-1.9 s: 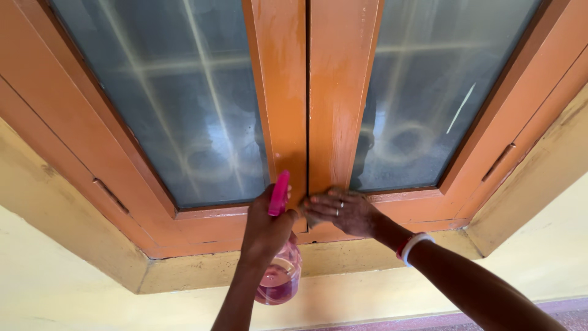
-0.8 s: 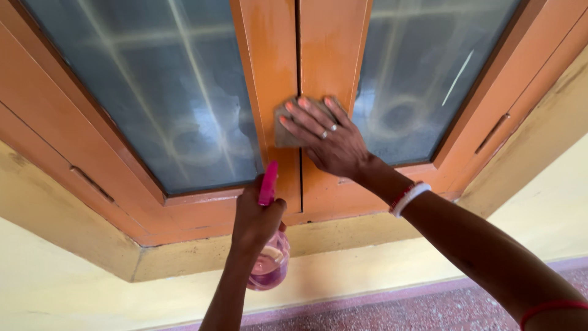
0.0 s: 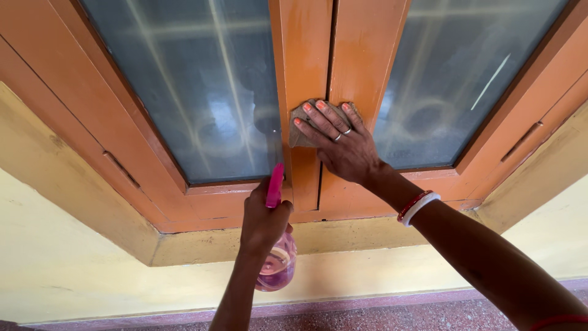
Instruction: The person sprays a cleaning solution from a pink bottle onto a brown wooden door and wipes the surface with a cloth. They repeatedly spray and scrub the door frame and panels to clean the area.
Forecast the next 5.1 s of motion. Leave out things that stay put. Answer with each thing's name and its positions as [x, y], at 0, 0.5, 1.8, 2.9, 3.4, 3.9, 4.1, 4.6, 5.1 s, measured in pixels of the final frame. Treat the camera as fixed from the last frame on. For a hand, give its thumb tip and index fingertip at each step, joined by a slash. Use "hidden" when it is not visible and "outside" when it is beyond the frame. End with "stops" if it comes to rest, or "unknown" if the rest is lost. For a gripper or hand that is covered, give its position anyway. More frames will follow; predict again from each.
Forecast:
pink spray bottle: [275, 238] [278, 240] [309, 228] [268, 215] [264, 225] [274, 225] [274, 223] [295, 218] [276, 214]
brown cleaning cloth: [312, 126] [319, 186] [336, 191] [306, 96] [306, 188] [300, 166] [312, 182] [329, 147] [313, 103]
left hand: [285, 204]/[281, 175] [289, 204]/[287, 178] [324, 191]/[324, 171] [277, 179]/[276, 154] [274, 187]/[271, 164] [283, 187]/[282, 162] [281, 186]/[283, 159] [309, 178]/[309, 168] [286, 179]/[287, 153]
right hand: [323, 146]/[301, 124] [333, 194]/[308, 187] [349, 195]/[324, 187] [316, 119]/[289, 88] [317, 193]/[289, 189] [310, 177]/[285, 168] [326, 187]/[297, 181] [336, 157]/[314, 145] [324, 126]/[298, 96]

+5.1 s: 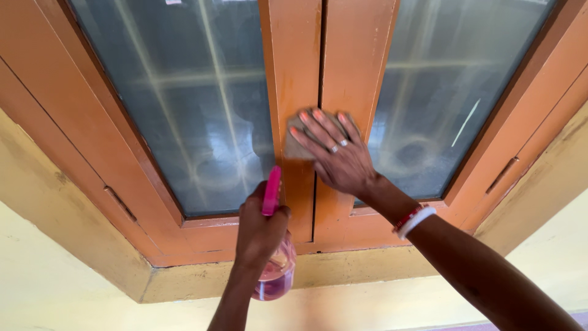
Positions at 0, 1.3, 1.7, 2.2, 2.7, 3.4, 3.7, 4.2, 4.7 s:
pink spray bottle: [272, 245] [263, 260] [268, 206] [217, 52] outside outside outside outside outside
brown cleaning cloth: [308, 137] [311, 198] [304, 80] outside outside outside outside outside outside
left hand: [281, 209]/[283, 184] [274, 219]/[272, 190] [290, 162]/[289, 139] outside outside outside outside outside outside
right hand: [318, 158]/[294, 131] [323, 206]/[297, 197] [321, 103]/[284, 72] outside outside outside outside outside outside

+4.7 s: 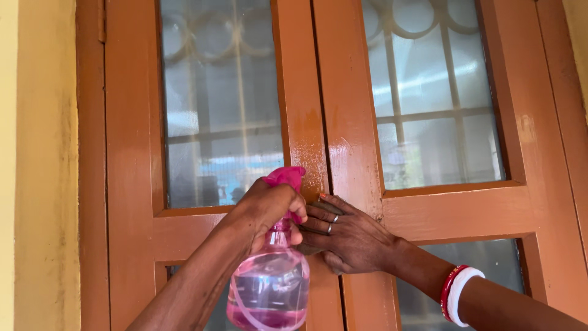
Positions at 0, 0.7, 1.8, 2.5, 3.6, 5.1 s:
pink spray bottle: [273, 260] [244, 241] [232, 186] [244, 193] [260, 205] [260, 250]
brown cleaning cloth: [319, 227] [302, 106] [301, 89] [311, 100] [344, 120] [337, 147]
left hand: [295, 210]/[306, 208] [262, 190]/[271, 182] [256, 138]/[258, 129] [265, 146]/[272, 137] [279, 157]/[288, 145] [285, 201]/[289, 188]
right hand: [329, 254]/[296, 234] [305, 123]/[289, 89] [309, 105]/[283, 79] [319, 120]/[299, 89] [320, 134]/[349, 99] [336, 173]/[324, 134]

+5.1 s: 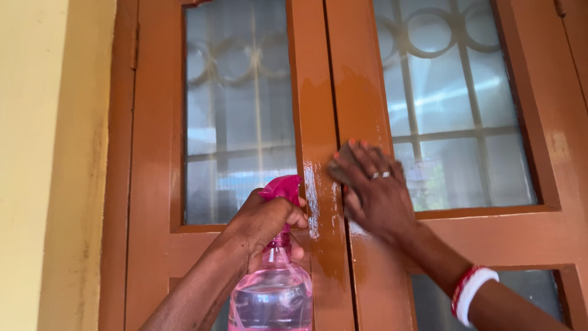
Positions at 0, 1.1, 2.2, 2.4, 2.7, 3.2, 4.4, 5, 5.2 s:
pink spray bottle: [273, 272] [263, 300] [262, 309] [263, 305] [266, 314] [275, 310] [277, 328] outside outside
brown cleaning cloth: [353, 167] [321, 218] [335, 217] [349, 158] [363, 164] [356, 221] [326, 192] [332, 310] [352, 221]
left hand: [298, 223]/[303, 209] [289, 242]/[295, 232] [289, 259]/[294, 245] [286, 262]/[294, 247] [288, 267]/[295, 250] [300, 260]/[305, 246] [304, 272]/[310, 255] [305, 287]/[312, 266] [313, 290]/[315, 271]
right hand: [352, 194]/[339, 155] [320, 249]/[300, 219] [335, 239]/[315, 210] [344, 174]/[339, 138] [349, 185]/[358, 144] [353, 250]/[342, 208] [326, 218]/[307, 186] outside/[313, 317] [360, 250]/[336, 214]

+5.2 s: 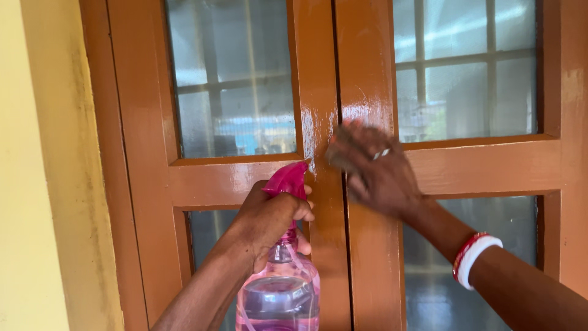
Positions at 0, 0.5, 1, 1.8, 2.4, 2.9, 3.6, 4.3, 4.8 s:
pink spray bottle: [280, 263] [288, 265] [272, 260] [264, 287] [264, 286] [283, 282] [296, 266] [256, 269] [268, 287]
brown cleaning cloth: [348, 151] [348, 253] [317, 154] [319, 187] [349, 153] [348, 234] [340, 253] [317, 117] [323, 255]
left hand: [307, 210]/[310, 196] [314, 210]/[316, 197] [297, 206]/[303, 196] [290, 230]/[294, 212] [290, 235]/[289, 215] [309, 221]/[313, 209] [321, 223]/[325, 215] [277, 222]/[282, 215] [290, 230]/[295, 230]
right hand: [355, 178]/[333, 143] [357, 275]/[325, 257] [318, 182]/[295, 144] [328, 217]/[304, 183] [348, 181]/[336, 141] [351, 260]/[326, 228] [341, 276]/[320, 254] [313, 144]/[302, 107] [328, 280]/[298, 255]

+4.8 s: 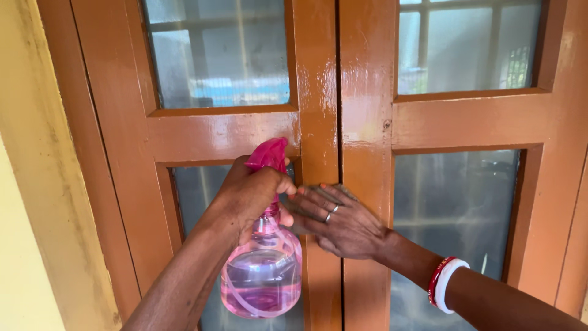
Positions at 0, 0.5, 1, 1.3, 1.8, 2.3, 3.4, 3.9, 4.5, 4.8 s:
pink spray bottle: [263, 241] [266, 252] [271, 234] [282, 231] [293, 243] [292, 234] [306, 299] [295, 314] [274, 314] [274, 318]
brown cleaning cloth: [314, 211] [315, 184] [353, 101] [352, 111] [343, 211] [363, 101] [359, 199] [358, 208] [323, 167] [321, 264]
left hand: [285, 184]/[288, 185] [290, 197]/[289, 184] [296, 185]/[293, 166] [309, 179]/[305, 165] [319, 197]/[320, 183] [319, 190]/[318, 175] [326, 245]/[323, 240] [316, 264]/[315, 236] [297, 262]/[296, 234] [295, 267]/[294, 237]
right hand: [319, 235]/[290, 212] [325, 213]/[300, 184] [348, 130]/[340, 87] [348, 141]/[342, 95] [351, 234]/[327, 214] [351, 130]/[360, 79] [356, 226]/[347, 182] [359, 238]/[346, 202] [322, 196]/[303, 159] [332, 294]/[300, 273]

